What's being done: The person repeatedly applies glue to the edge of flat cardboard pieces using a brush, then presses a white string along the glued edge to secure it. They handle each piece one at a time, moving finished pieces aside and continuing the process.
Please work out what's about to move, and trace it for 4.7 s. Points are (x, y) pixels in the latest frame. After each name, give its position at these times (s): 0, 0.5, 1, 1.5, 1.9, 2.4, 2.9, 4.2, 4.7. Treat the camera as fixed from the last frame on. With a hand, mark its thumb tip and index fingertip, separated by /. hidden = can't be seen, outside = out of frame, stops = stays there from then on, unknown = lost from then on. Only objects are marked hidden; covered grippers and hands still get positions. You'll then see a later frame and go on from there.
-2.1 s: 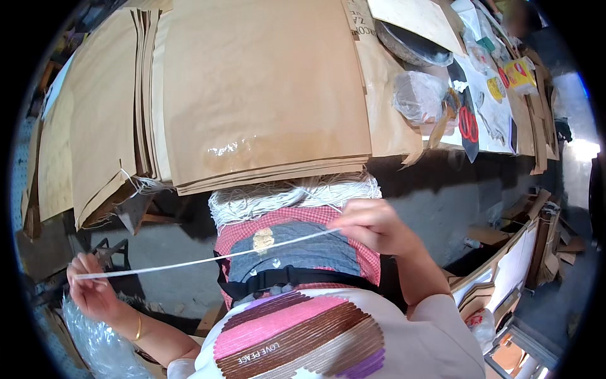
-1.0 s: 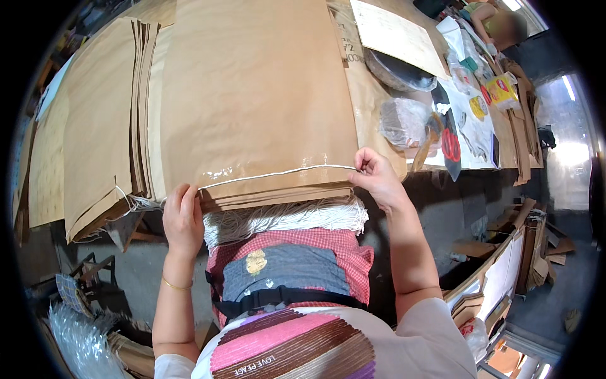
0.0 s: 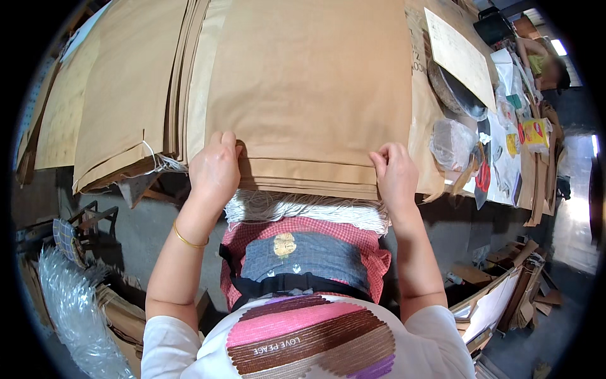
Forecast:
wooden-handled glue brush: (470, 169) (470, 169) (470, 169) (470, 169) (470, 169) (465, 169) (370, 191) (295, 169) (399, 159)
flat brown paper bag: (311, 76) (318, 74) (311, 48) (123, 61) (127, 71) (131, 75) stops
white string: (353, 165) (388, 168) (419, 182) (221, 116) (181, 157) (154, 139) stops
left hand: (234, 147)/(228, 145) (257, 175)/(224, 132) (217, 148)/(212, 146) (78, 174)/(83, 179) (75, 159)/(64, 160) (259, 228)/(257, 226) (253, 231)/(252, 232) (237, 202)/(232, 202) (235, 205)/(232, 203)
right hand: (376, 156)/(383, 151) (367, 172)/(408, 148) (424, 173)/(424, 153) (220, 116)/(216, 98) (216, 197)/(205, 165) (466, 182)/(468, 162) (378, 181)/(370, 178) (280, 168)/(287, 166) (384, 152)/(386, 151)

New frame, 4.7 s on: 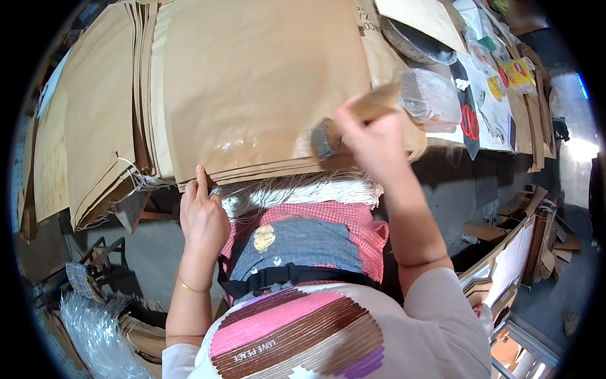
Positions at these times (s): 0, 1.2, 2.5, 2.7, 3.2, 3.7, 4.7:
wooden-handled glue brush: (352, 117) (446, 109) stops
flat brown paper bag: (265, 76) (265, 76) (258, 61) (258, 65) (262, 68) (261, 44) (135, 87)
white string: hidden (278, 145) hidden hidden (359, 133) (354, 129) (213, 147)
left hand: (213, 206)/(211, 204) (193, 161)/(192, 158) (204, 156)/(200, 151) (203, 151)/(196, 151) (253, 182)/(208, 138) (213, 164)/(186, 140) (104, 213)/(113, 217)
right hand: (336, 115)/(341, 115) (361, 136)/(363, 134) (343, 125)/(350, 127) (336, 127)/(349, 125) (295, 162)/(323, 113) (354, 130)/(364, 111) (248, 124)/(249, 107)

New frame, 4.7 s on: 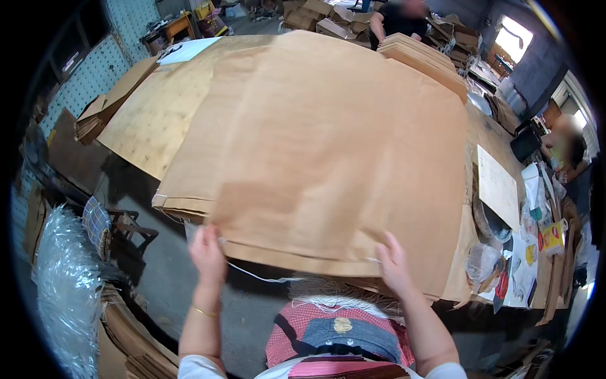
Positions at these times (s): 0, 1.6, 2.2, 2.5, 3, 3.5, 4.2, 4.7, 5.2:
wooden-handled glue brush: (496, 273) (516, 229) (520, 244) (407, 286) (373, 272) (442, 280) (491, 280) stops
flat brown paper bag: (303, 152) (250, 131) stops
white string: (374, 260) (282, 216) stops
white string: hidden hidden hidden hidden hidden hidden (378, 330) (399, 298) (385, 268)
left hand: (212, 225)/(215, 234) (326, 308)/(327, 305) (316, 312)/(319, 310) (314, 298)/(315, 293) (319, 289)/(316, 286) (312, 287)/(311, 285) (355, 347)/(352, 345) (306, 277)/(303, 273) (309, 241)/(307, 237)
right hand: (377, 246)/(378, 231) (516, 220)/(515, 229) (523, 237)/(519, 244) (401, 291)/(405, 279) (370, 275)/(371, 267) (436, 278)/(438, 281) (431, 317)/(431, 303) (454, 309)/(452, 305) (434, 282)/(438, 281)

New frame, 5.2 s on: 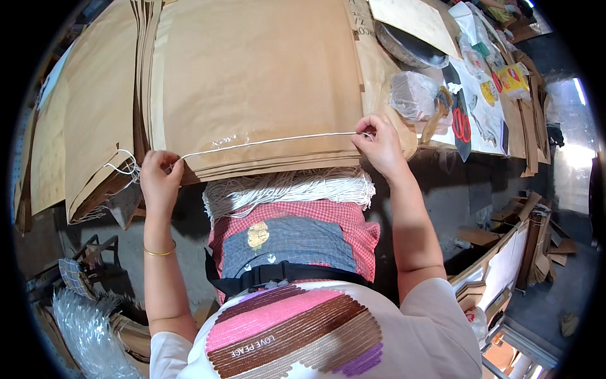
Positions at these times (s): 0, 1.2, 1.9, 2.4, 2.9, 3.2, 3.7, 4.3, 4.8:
wooden-handled glue brush: (436, 117) (436, 117) (436, 117) (436, 117) (436, 117) (436, 117) (436, 117) (436, 117) (324, 156)
flat brown paper bag: (260, 76) (240, 63) (251, 58) (244, 32) (220, 31) (111, 77) (69, 117) (85, 125) (85, 125)
white string: (270, 141) hidden hidden (345, 132) (371, 149) (250, 135) (133, 148) (124, 152) (124, 152)
left hand: (175, 158)/(171, 155) (196, 149)/(189, 146) (222, 167)/(184, 134) (192, 155)/(178, 134) (184, 163)/(180, 165) (108, 201)/(114, 204) (94, 173)/(82, 173) (246, 219)/(247, 215) (232, 223)/(230, 219)
right hand: (354, 136)/(359, 132) (334, 125)/(345, 125) (326, 143)/(355, 109) (356, 133)/(367, 114) (379, 131)/(377, 112) (276, 113)/(273, 98) (149, 154)/(145, 131) (442, 130)/(438, 109) (320, 145)/(321, 138)

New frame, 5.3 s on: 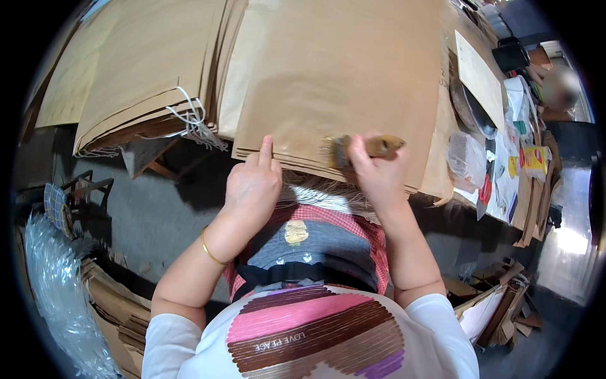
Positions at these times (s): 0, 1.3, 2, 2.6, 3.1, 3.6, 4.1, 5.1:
wooden-handled glue brush: (362, 149) (285, 132) (372, 163) (416, 183) (417, 170) (500, 168) (479, 170) (479, 170)
white string: hidden hidden hidden hidden hidden hidden (351, 234) (364, 157)
left hand: (262, 180)/(265, 170) (241, 155)/(239, 148) (239, 138)/(239, 129) (253, 173)/(253, 169) (257, 178)/(256, 178) (254, 178)/(252, 181) (281, 228)/(280, 230) (263, 133)/(266, 126)
right hand: (357, 137)/(358, 150) (274, 144)/(286, 140) (249, 108)/(249, 99) (398, 167)/(393, 172) (409, 158)/(406, 167) (500, 165)/(503, 159) (366, 232)/(359, 219) (411, 182)/(423, 180)

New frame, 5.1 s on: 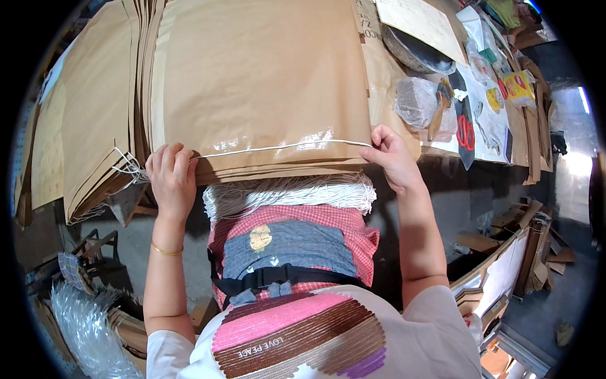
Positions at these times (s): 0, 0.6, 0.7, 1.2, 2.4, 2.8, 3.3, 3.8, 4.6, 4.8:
wooden-handled glue brush: (438, 114) (438, 114) (438, 114) (438, 114) (438, 114) (438, 114) (437, 105) (472, 85) (455, 60) (467, 55)
flat brown paper bag: (265, 76) (257, 71) (254, 68) (257, 68) (209, 53) (91, 106) (98, 94) stops
white string: (279, 147) (268, 149) (268, 147) hidden (301, 148) (144, 151) (120, 157) (120, 157) (120, 157) hidden
left hand: (192, 158)/(190, 152) (205, 176)/(212, 156) (205, 175)/(208, 156) (213, 156)/(202, 137) (133, 188)/(134, 191) (61, 206)/(65, 208) (162, 181)/(153, 171) (256, 219)/(252, 214) (239, 216)/(239, 214) (223, 224)/(224, 224)
right hand: (360, 153)/(373, 145) (343, 151)/(341, 144) (343, 144)/(344, 140) (329, 132)/(333, 109) (328, 125)/(327, 114) (141, 141)/(142, 122) (418, 129)/(415, 111) (478, 82)/(478, 88) (453, 46)/(457, 64) (470, 44)/(469, 60)

